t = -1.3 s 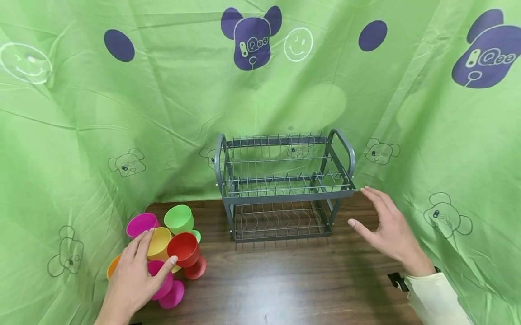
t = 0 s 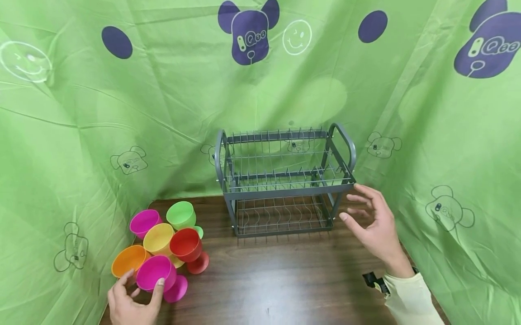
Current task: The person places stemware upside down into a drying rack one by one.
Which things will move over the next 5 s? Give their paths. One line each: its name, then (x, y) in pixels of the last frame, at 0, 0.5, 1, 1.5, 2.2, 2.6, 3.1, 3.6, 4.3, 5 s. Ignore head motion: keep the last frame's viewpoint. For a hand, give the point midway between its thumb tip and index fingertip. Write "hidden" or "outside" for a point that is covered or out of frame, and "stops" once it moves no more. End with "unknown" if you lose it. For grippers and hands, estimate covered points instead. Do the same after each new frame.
pink plastic wine glass: (160, 277) (161, 277) (161, 276) (161, 275) (156, 280) (171, 274) (199, 265) (228, 255) (251, 252) (258, 252)
left hand: (142, 278) (146, 279) (152, 281) (157, 281) (151, 286) (165, 280) (192, 272) (223, 260) (251, 257) (257, 257)
right hand: (350, 202) (336, 218) (319, 229) (307, 238) (305, 237) (302, 238) (300, 240) (287, 245) (273, 247) (269, 254)

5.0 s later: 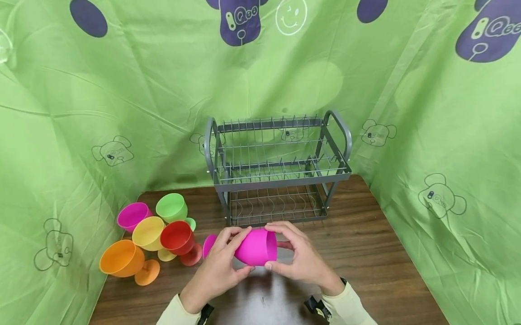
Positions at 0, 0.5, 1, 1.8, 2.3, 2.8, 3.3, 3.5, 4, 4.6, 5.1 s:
pink plastic wine glass: (252, 247) (252, 245) (253, 236) (248, 239) (248, 242) (246, 239) (241, 228) (237, 223) (234, 196) (256, 154) (283, 133)
left hand: (250, 251) (248, 251) (236, 248) (234, 238) (239, 242) (238, 241) (232, 229) (226, 223) (222, 196) (248, 149) (280, 126)
right hand: (263, 249) (268, 247) (277, 240) (272, 244) (272, 245) (271, 242) (274, 235) (283, 228) (319, 198) (350, 165) (343, 161)

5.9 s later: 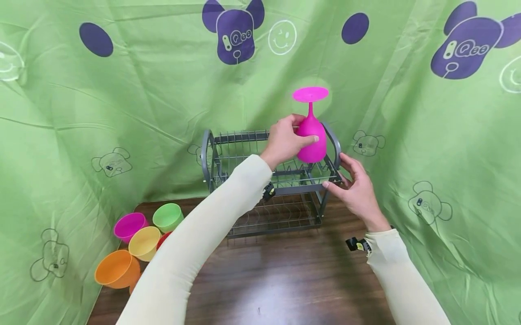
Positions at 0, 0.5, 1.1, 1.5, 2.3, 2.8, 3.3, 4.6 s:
pink plastic wine glass: (311, 134) (318, 144) (314, 143) stops
left hand: (311, 127) (318, 138) (313, 138) (313, 138) (290, 140) (270, 162) (242, 194) (161, 261)
right hand: (331, 168) (333, 168) (331, 169) (333, 170) (333, 181) (329, 194) (309, 212) (267, 243)

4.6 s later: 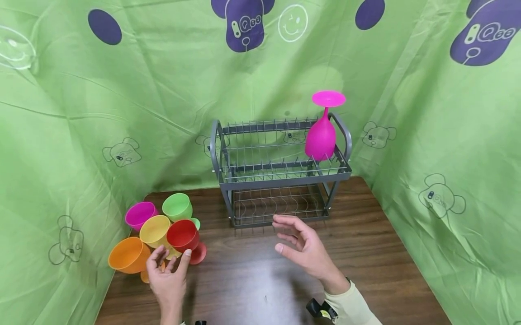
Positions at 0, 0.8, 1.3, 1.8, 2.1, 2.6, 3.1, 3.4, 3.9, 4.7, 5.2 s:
red plastic wine glass: (186, 239) (186, 238) (189, 236) (192, 238) (194, 238) (217, 240) (247, 243) (259, 246) (262, 252) (260, 240) (263, 225)
left hand: (171, 250) (179, 242) (181, 241) (183, 244) (184, 246) (210, 245) (237, 249) (250, 252) (256, 259) (253, 247) (236, 239)
right hand: (275, 234) (277, 239) (277, 238) (276, 239) (275, 240) (271, 242) (270, 243) (267, 248) (263, 256) (267, 245) (281, 230)

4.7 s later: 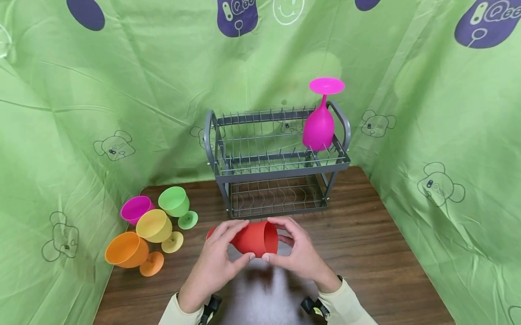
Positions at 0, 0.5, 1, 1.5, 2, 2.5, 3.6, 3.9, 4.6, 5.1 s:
red plastic wine glass: (252, 238) (256, 222) (255, 224) (251, 229) (250, 227) (249, 216) (251, 163) (261, 142) (275, 117) (283, 120)
left hand: (250, 241) (232, 233) (235, 229) (245, 231) (243, 230) (241, 219) (242, 161) (252, 138) (271, 112) (280, 115)
right hand: (264, 239) (279, 224) (279, 225) (275, 231) (273, 230) (287, 222) (327, 183) (337, 174) (348, 155) (341, 153)

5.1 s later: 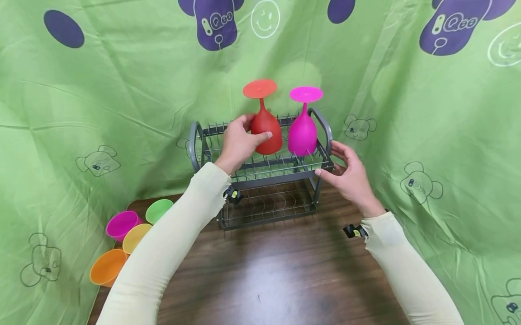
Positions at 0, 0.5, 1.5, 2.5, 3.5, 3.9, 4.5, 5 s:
left hand: (262, 123) (267, 128) (264, 127) (234, 163) (146, 242) (121, 267) (98, 281) (91, 288)
right hand: (323, 156) (323, 156) (327, 157) (327, 185) (296, 217) (294, 224) (291, 230) (292, 231)

